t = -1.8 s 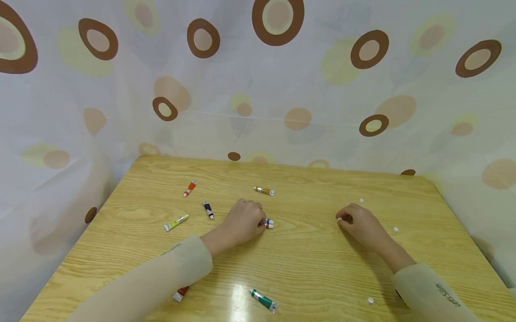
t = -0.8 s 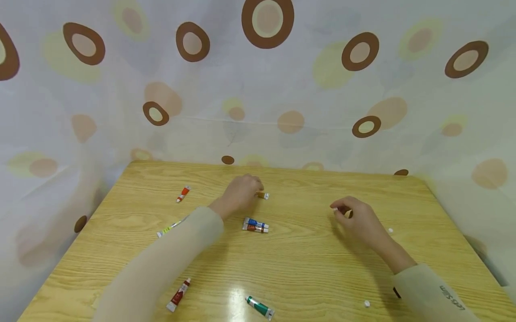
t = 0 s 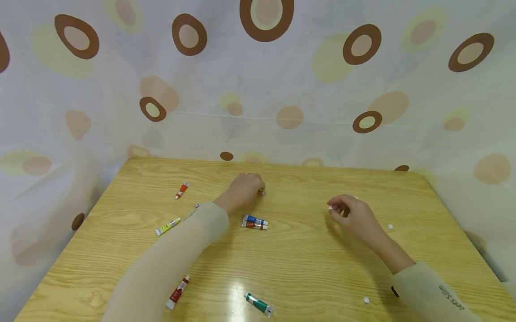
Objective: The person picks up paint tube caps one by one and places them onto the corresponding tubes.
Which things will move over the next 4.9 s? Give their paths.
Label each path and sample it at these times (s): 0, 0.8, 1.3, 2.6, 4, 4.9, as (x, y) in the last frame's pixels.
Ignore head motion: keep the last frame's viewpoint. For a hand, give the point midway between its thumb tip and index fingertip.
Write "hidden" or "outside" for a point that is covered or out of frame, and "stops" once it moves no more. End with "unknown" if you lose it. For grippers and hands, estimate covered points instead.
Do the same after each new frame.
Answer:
ochre paint tube: (262, 191) (266, 188) (278, 192) (283, 214) (281, 223) (280, 225)
small white cap: (330, 207) (323, 208) (316, 207) (300, 215) (298, 223) (297, 226)
left hand: (268, 190) (276, 190) (287, 193) (292, 214) (291, 223) (291, 226)
right hand: (333, 206) (324, 207) (320, 206) (305, 216) (303, 224) (302, 228)

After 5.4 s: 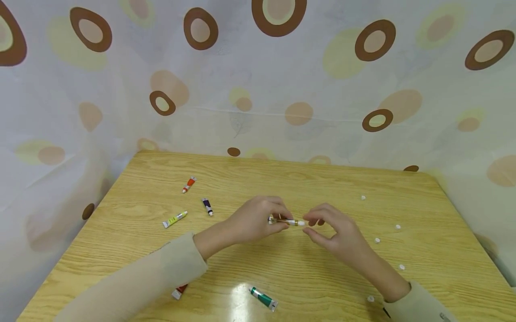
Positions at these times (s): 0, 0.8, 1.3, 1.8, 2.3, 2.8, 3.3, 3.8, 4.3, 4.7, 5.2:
ochre paint tube: (283, 221) (284, 226) (284, 226) (283, 225) (281, 224) (282, 226) (282, 226) (283, 226) (280, 228) (278, 228) (267, 226)
small white cap: (302, 223) (299, 228) (299, 229) (298, 228) (296, 227) (296, 229) (295, 230) (295, 230) (291, 230) (288, 230) (277, 227)
left hand: (294, 223) (293, 228) (295, 228) (294, 228) (292, 227) (293, 228) (292, 228) (291, 229) (288, 229) (284, 229) (275, 226)
right hand: (309, 223) (304, 228) (304, 228) (302, 226) (301, 225) (301, 226) (298, 228) (299, 226) (296, 231) (294, 230) (314, 236)

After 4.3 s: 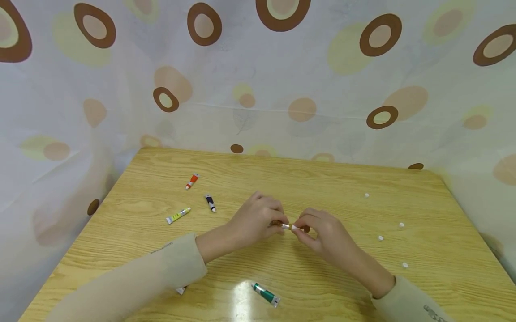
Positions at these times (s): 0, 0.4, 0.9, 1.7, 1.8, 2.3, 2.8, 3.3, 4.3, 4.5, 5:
ochre paint tube: (283, 225) (282, 225) (271, 223) (268, 223) (268, 223) (268, 223) (269, 223) (270, 222) (266, 224) stops
small white cap: (294, 227) (291, 227) (280, 224) (273, 224) stops
small white cap: (374, 296) (374, 296) (374, 296) (374, 296) (374, 296) (374, 296) (374, 296) (374, 296) (370, 295) (369, 293) (365, 283)
left hand: (291, 226) (287, 226) (278, 224) (273, 223) (273, 223) (273, 224) (274, 224) (274, 224) (274, 231) (275, 241) (274, 281)
right hand: (299, 228) (297, 227) (317, 234) (351, 261) (355, 264) (367, 288) (367, 295) (368, 295) (364, 294) (364, 292) (359, 281)

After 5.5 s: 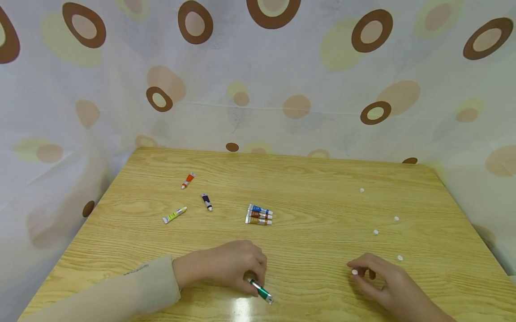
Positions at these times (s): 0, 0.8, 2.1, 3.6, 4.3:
green paint tube: (261, 291) (268, 266) (274, 248) (288, 245) (287, 244)
small white cap: (355, 272) (352, 265) (336, 257) (305, 247) (304, 245)
left hand: (265, 288) (272, 264) (284, 253) (304, 247) (302, 246)
right hand: (353, 269) (352, 264) (335, 255) (311, 246) (311, 243)

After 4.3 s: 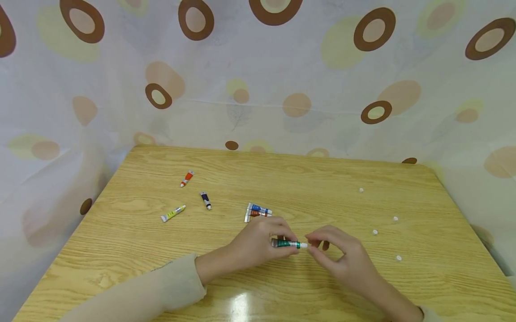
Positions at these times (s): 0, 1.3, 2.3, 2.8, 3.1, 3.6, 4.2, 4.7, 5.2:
green paint tube: (286, 244) (286, 243) (285, 243) (285, 245) (286, 242) (285, 237) (286, 237) (284, 235) (266, 224)
small white cap: (304, 245) (303, 246) (301, 245) (301, 247) (301, 243) (300, 238) (298, 238) (296, 235) (278, 225)
left hand: (302, 245) (301, 245) (300, 245) (300, 246) (299, 242) (298, 237) (297, 237) (292, 232) (277, 224)
right hand: (311, 243) (308, 245) (308, 245) (306, 245) (304, 242) (304, 237) (303, 239) (302, 235) (321, 230)

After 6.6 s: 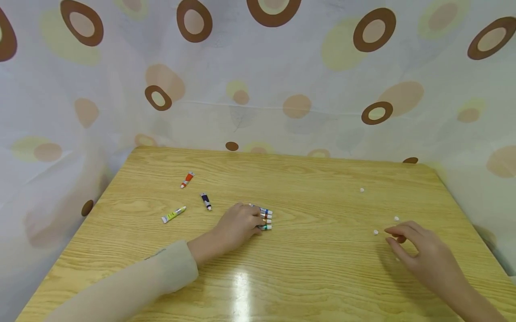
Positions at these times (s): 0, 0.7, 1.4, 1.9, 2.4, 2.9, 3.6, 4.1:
small white cap: (398, 259) (398, 259) (398, 258) (397, 258) (392, 255) (386, 250) (375, 245) (370, 245)
left hand: (269, 227) (269, 225) (268, 224) (267, 225) (247, 223) (224, 231) (204, 263) (199, 269)
right hand: (385, 232) (393, 253) (392, 256) (392, 254) (387, 252) (383, 247) (375, 241) (372, 242)

